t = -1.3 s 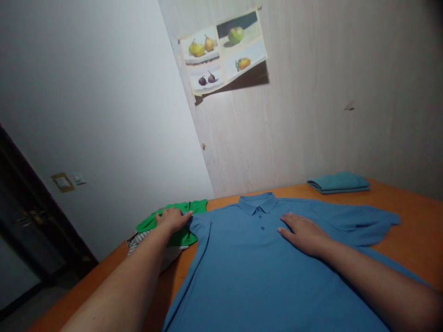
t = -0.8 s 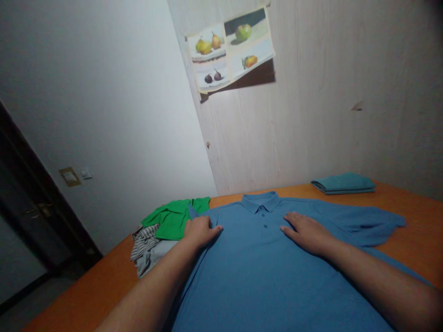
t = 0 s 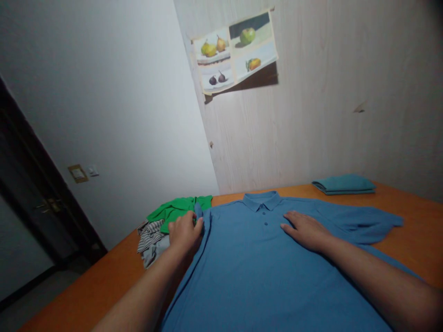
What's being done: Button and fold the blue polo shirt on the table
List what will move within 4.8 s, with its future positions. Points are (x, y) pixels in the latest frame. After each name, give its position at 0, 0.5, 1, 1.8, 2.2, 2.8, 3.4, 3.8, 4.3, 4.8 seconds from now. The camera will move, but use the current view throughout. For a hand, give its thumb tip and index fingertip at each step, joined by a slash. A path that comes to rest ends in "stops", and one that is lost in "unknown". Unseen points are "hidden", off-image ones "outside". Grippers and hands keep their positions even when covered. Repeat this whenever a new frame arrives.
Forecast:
blue polo shirt: (271, 266) (271, 266) (271, 267) (270, 258) (270, 250) (274, 247) (271, 242) stops
left hand: (200, 219)/(196, 220) (188, 223)/(186, 219) (218, 239)/(218, 234) (233, 211)/(231, 211) (239, 202)/(238, 203) (238, 202)/(238, 201) (239, 202)/(238, 202) (240, 201)/(238, 202) (239, 201)/(238, 202) (247, 201)/(249, 199)
right hand: (282, 226)/(284, 217) (282, 226)/(284, 216) (282, 226)/(283, 216) (282, 226)/(284, 217) (283, 227)/(285, 217) (286, 228)/(286, 217) (270, 192)/(272, 197) (267, 198)/(267, 201) (274, 191)/(271, 191) (279, 189)/(277, 189)

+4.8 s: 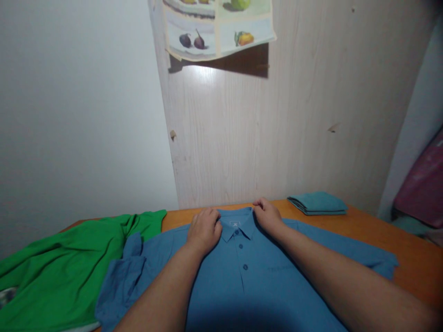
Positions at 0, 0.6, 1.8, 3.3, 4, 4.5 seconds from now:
left hand: (218, 224)/(220, 221) (219, 226)/(216, 219) (236, 235)/(233, 225) (235, 233)/(235, 238) (232, 233)/(235, 232) (232, 234)/(241, 229)
right hand: (257, 207)/(254, 206) (252, 215)/(251, 206) (248, 211)/(247, 210) (244, 212)/(244, 213) (243, 227)/(245, 230) (243, 226)/(245, 229)

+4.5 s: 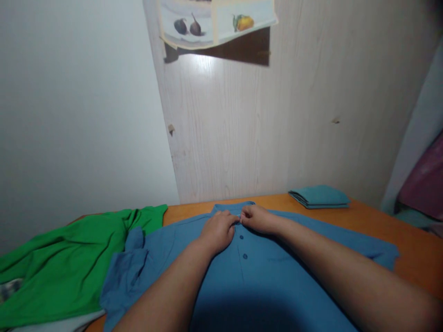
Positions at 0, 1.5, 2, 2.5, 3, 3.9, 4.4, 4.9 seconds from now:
left hand: (232, 227)/(242, 223) (233, 229)/(243, 223) (233, 228)/(243, 223) (233, 228)/(243, 223) (233, 229)/(243, 223) (233, 228)/(243, 223) (233, 227)/(241, 223) (218, 211)/(220, 210)
right hand: (243, 220)/(245, 223) (259, 203)/(258, 204) (260, 210)/(255, 210) (258, 201)/(259, 205) (259, 205)/(259, 207) (267, 192)/(266, 193) (252, 197)/(253, 200) (244, 216)/(242, 217)

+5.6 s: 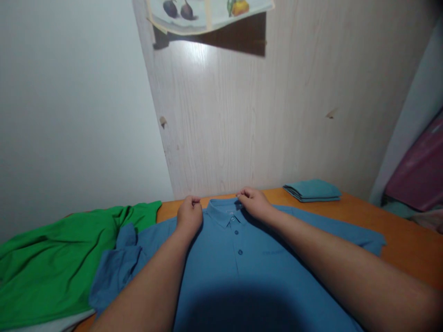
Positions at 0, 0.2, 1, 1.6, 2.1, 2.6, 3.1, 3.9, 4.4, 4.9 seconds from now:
left hand: (197, 204)/(200, 202) (192, 205)/(195, 203) (199, 215)/(203, 213) (199, 215)/(202, 214) (227, 219)/(224, 219) (225, 219)/(224, 220) (225, 223)/(235, 218) (225, 222)/(239, 220) stops
right hand: (239, 197)/(238, 200) (244, 193)/(241, 196) (221, 227)/(216, 212) (231, 198)/(230, 201) (234, 198)/(237, 211) (236, 201)/(236, 205) (238, 204)/(237, 205) unknown

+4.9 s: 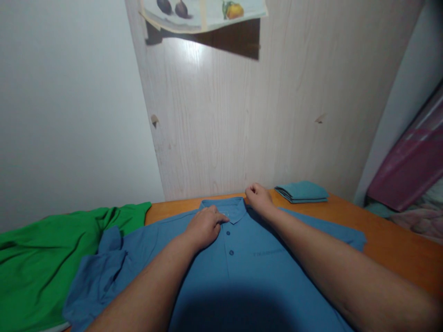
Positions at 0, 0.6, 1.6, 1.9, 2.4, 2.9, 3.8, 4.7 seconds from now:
left hand: (217, 224)/(230, 221) (217, 224)/(229, 221) (217, 224)/(230, 221) (216, 224)/(224, 221) (207, 215)/(209, 208) (204, 215)/(208, 209) (208, 213)/(212, 206) (207, 216)/(207, 215)
right hand: (248, 192)/(247, 196) (242, 203)/(244, 201) (236, 203)/(236, 206) (226, 212)/(224, 212) (226, 219)/(222, 219) (226, 220)/(221, 219) (221, 222)/(217, 225) (220, 223)/(216, 223)

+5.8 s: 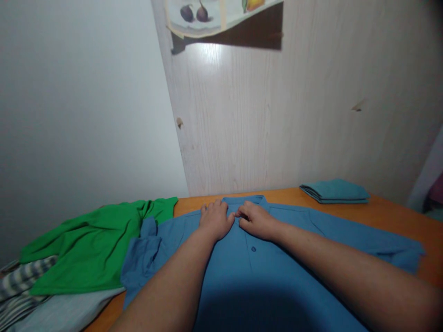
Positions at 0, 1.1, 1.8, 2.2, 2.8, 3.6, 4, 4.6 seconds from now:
blue polo shirt: (255, 280) (255, 283) (254, 290) (254, 290) (254, 290) (257, 308) stops
left hand: (233, 213)/(227, 212) (234, 212)/(226, 211) (235, 213)/(228, 213) (235, 215)/(229, 217) (177, 217)/(182, 213) (137, 244)/(133, 246) (123, 242)/(124, 241) (160, 268)/(158, 271)
right hand: (242, 221)/(238, 219) (271, 221)/(268, 213) unknown

